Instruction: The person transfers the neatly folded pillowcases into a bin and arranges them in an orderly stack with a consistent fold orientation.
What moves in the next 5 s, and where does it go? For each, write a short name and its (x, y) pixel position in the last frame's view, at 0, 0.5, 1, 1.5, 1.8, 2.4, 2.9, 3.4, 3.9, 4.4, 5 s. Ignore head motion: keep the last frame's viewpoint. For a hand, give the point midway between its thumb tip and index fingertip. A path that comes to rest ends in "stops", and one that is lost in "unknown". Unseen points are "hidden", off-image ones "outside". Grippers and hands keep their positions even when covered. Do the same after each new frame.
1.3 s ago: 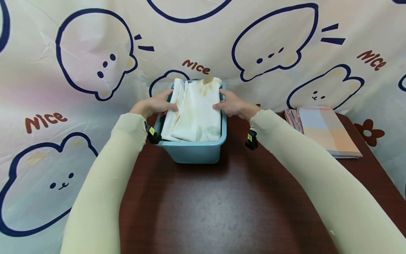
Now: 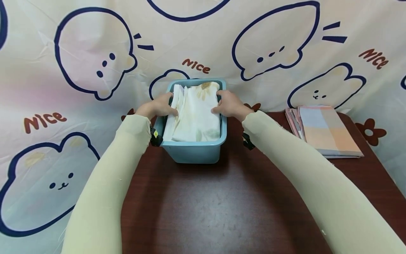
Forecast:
folded white floral pillowcases: (193, 113) (194, 113) (198, 121) stops
left hand: (172, 104) (173, 106) (175, 106) (175, 105) (177, 105) (190, 105) (198, 108) (204, 110) (213, 117) (220, 122) (225, 129)
right hand: (210, 101) (210, 102) (208, 105) (207, 107) (207, 107) (209, 104) (210, 106) (213, 112) (220, 118) (232, 125) (245, 132)

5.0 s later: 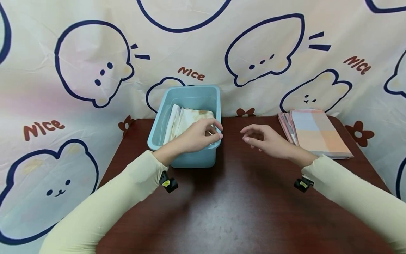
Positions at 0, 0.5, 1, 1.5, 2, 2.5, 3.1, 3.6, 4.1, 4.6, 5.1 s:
left hand: (219, 133) (225, 139) (234, 146) (241, 157) (243, 164) (240, 166) (245, 169) (250, 172) (253, 173) stops
right hand: (239, 136) (248, 142) (256, 148) (262, 149) (267, 151) (273, 151) (281, 148) (291, 142) (295, 143) (296, 150) (294, 155)

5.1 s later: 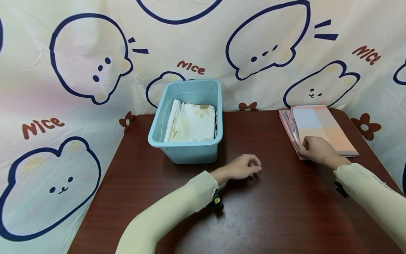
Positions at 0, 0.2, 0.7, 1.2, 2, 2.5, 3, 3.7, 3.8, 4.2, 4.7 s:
folded pastel plaid pillowcases: (317, 131) (315, 134) (311, 142) (311, 143) (310, 143) (307, 146) (304, 148) (297, 153) stops
left hand: (257, 168) (259, 167) (262, 165) (266, 163) (273, 154) (270, 155) (269, 153) (267, 154) (267, 154) (269, 154) (265, 150)
right hand: (297, 150) (295, 153) (288, 162) (288, 162) (322, 138) unknown

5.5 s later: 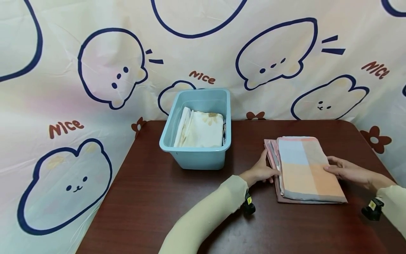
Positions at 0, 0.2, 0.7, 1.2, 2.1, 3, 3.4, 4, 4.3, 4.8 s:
folded pastel plaid pillowcases: (304, 168) (303, 168) (303, 169) (304, 168) (304, 168) (302, 168) (300, 168) (297, 165) stops
right hand: (318, 162) (318, 162) (317, 163) (315, 161) (317, 160) (315, 159) (312, 158) (308, 156) stops

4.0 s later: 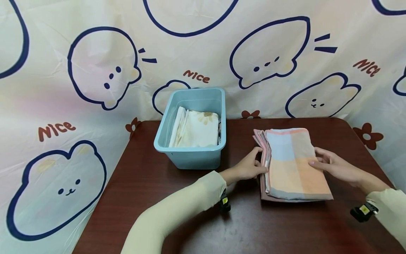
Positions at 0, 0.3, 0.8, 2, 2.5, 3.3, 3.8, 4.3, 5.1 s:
folded pastel plaid pillowcases: (292, 163) (291, 163) (290, 161) (284, 152) (279, 146) (268, 135) (262, 130) (254, 127) (242, 124)
left hand: (262, 159) (261, 158) (261, 158) (254, 145) (248, 137) (238, 128) (231, 124) (224, 121) (214, 117)
right hand: (303, 153) (301, 152) (300, 151) (296, 141) (291, 134) (284, 122) (276, 119) (270, 114) (258, 111)

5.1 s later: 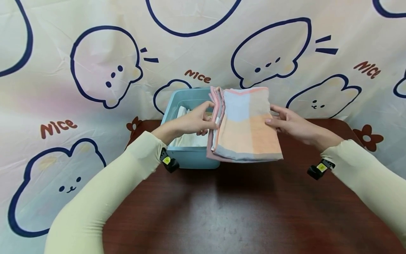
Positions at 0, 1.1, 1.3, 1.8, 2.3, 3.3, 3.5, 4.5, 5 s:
folded pastel plaid pillowcases: (243, 123) (223, 118) (220, 117) (212, 115) (204, 113) (195, 111) (195, 112) (195, 119) (196, 120)
left hand: (215, 117) (198, 111) (195, 111) (187, 109) (180, 106) (174, 103) (175, 104) (177, 110) (177, 112)
right hand: (258, 111) (239, 108) (235, 107) (226, 104) (215, 102) (207, 103) (207, 104) (206, 111) (205, 112)

